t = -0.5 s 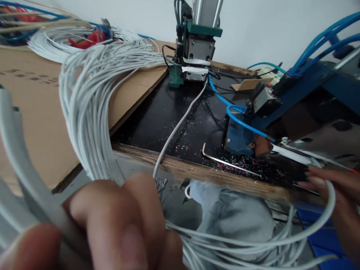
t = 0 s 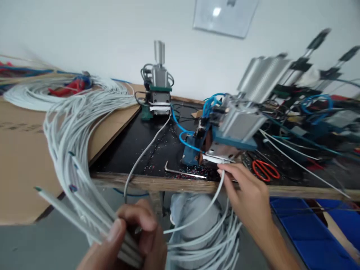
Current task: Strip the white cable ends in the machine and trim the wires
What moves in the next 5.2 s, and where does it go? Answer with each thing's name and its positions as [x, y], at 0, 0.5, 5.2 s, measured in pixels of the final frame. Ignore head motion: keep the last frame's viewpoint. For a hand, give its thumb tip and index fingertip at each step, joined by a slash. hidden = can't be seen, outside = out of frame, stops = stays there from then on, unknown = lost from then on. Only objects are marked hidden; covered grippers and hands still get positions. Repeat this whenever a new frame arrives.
bunch of white cables: [83, 233] outside hidden

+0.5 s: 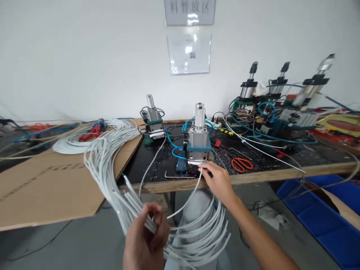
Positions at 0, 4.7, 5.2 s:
bunch of white cables: [141, 210] [93, 264] [99, 250]
left hand: [157, 205]/[160, 213] [110, 243]/[129, 251] [117, 232]/[135, 242]

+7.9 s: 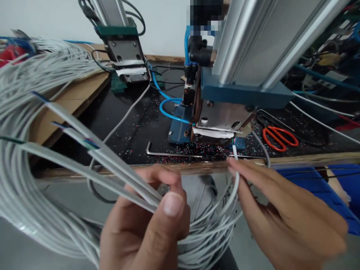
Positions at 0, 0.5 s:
bunch of white cables: [129, 180] [109, 191]
single white cable: [237, 178] [232, 166]
left hand: [184, 184]/[172, 183] [145, 168]/[150, 170]
right hand: [243, 171]/[234, 160] [235, 155]/[224, 148]

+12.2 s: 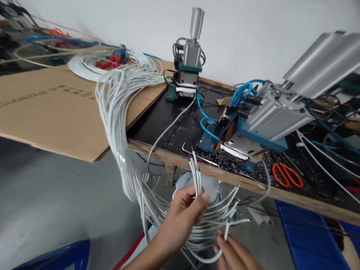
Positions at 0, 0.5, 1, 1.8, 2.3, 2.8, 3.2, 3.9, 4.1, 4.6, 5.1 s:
bunch of white cables: [197, 184] [215, 198] [214, 202] [191, 201] [192, 203] [184, 208] [189, 204] [180, 215] [184, 202] [191, 205] [195, 209]
single white cable: hidden hidden hidden [218, 223] [216, 225] [212, 234] [214, 241] [204, 260] [210, 252] [212, 223] [214, 228]
left hand: [211, 190]/[203, 211] [220, 206]/[220, 209] [224, 212]/[215, 226] [212, 210]/[206, 207] [214, 217]/[212, 220] [212, 223]/[212, 233] [208, 230]/[211, 237] [190, 243]/[196, 251] [203, 235]/[203, 239] [211, 213]/[202, 226] [215, 217]/[207, 230]

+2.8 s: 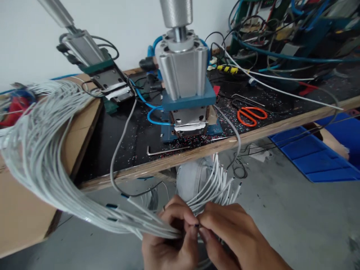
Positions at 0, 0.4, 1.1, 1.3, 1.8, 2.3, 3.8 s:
bunch of white cables: [157, 227] [171, 212] [170, 227] [166, 213] [173, 211] [177, 213] [179, 207]
single white cable: [200, 227] [207, 229] [207, 253] [207, 243] [200, 213] [203, 217] [202, 213]
left hand: [195, 217]/[196, 228] [199, 223]/[202, 228] [191, 245]/[195, 253] [197, 230]/[195, 238] [192, 207]/[193, 221] [196, 209]/[198, 223] [197, 203]/[197, 209]
right hand: [203, 230]/[197, 242] [210, 227]/[210, 247] [201, 240]/[212, 263] [201, 229]/[211, 253] [197, 212]/[195, 239] [200, 212]/[198, 237] [200, 207]/[204, 235]

